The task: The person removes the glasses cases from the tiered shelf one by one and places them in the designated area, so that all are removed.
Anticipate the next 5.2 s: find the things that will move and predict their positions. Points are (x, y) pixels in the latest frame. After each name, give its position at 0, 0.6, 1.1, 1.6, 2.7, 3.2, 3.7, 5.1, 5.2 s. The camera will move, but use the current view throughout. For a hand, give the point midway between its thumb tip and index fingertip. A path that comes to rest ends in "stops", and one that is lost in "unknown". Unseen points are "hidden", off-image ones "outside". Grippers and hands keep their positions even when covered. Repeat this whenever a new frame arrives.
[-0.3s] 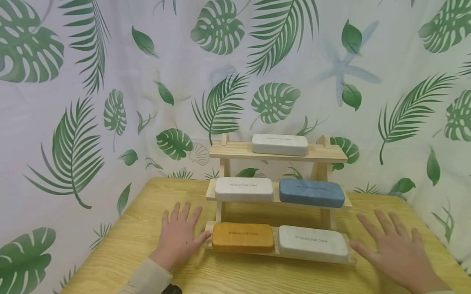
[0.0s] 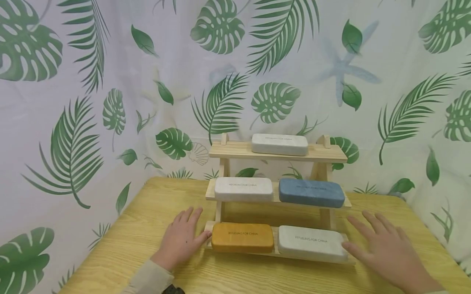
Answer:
white glasses case: (313, 243) (313, 243) (313, 243) (312, 242) (312, 245) (320, 247) (348, 242) (370, 212) (369, 210)
right hand: (342, 222) (323, 229) (309, 230) (303, 230) (305, 237) (311, 239) (339, 234) (361, 207) (362, 205)

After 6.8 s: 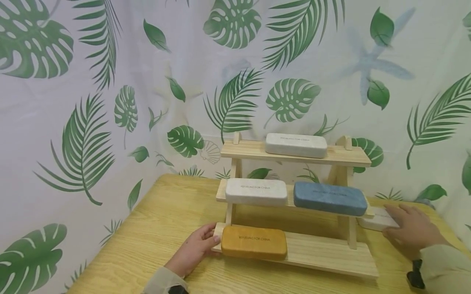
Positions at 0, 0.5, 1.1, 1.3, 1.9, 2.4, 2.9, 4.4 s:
white glasses case: (385, 219) (394, 223) stops
right hand: (379, 212) (379, 209) (375, 204) (369, 205) (338, 216) (302, 232) (278, 236) (258, 238)

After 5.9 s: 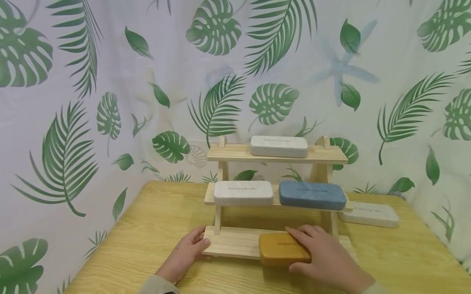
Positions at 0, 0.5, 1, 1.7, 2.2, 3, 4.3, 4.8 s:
orange glasses case: (292, 250) (328, 246) (374, 244) (378, 229) (374, 226) (371, 223) (377, 225) (377, 225)
right hand: (289, 239) (322, 237) (364, 236) (370, 224) (367, 220) (364, 217) (357, 208) (345, 204)

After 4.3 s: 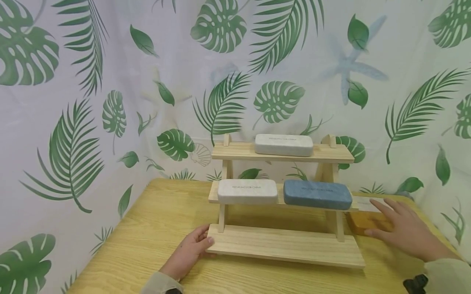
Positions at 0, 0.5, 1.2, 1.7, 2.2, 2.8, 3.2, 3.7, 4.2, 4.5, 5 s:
blue glasses case: (317, 194) (317, 194) (317, 194) (317, 194) (317, 194) (317, 194) (317, 194) (319, 198) (322, 204) (327, 207) (341, 213)
right hand: (363, 208) (351, 204) (338, 195) (323, 191) (310, 188) (305, 187) (305, 188) (307, 192) (310, 196) (316, 200) (330, 207)

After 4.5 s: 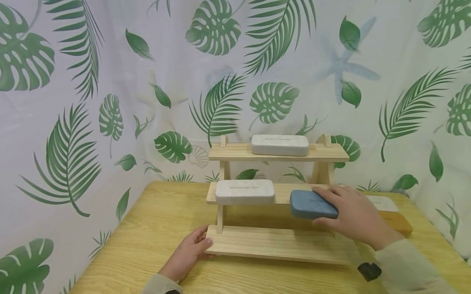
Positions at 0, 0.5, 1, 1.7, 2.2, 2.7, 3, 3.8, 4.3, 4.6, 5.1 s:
blue glasses case: (324, 206) (337, 211) (363, 221) (389, 237) (387, 241) (384, 238) (384, 237) (383, 236) (388, 238) stops
right hand: (312, 199) (326, 205) (350, 214) (378, 228) (373, 232) (371, 229) (370, 227) (364, 222) (355, 212) (348, 209) (322, 207)

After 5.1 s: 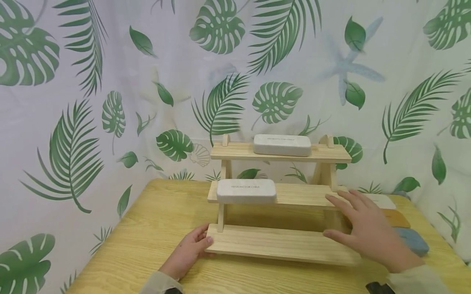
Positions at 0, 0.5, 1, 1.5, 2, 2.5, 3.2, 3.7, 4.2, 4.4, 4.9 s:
white glasses case: (247, 191) (247, 191) (247, 191) (247, 191) (247, 191) (246, 192) (247, 194) (251, 201) (259, 207) (264, 209) (283, 213)
right hand: (324, 208) (303, 203) (281, 200) (259, 194) (248, 190) (248, 189) (248, 192) (253, 197) (261, 202) (266, 203) (283, 207)

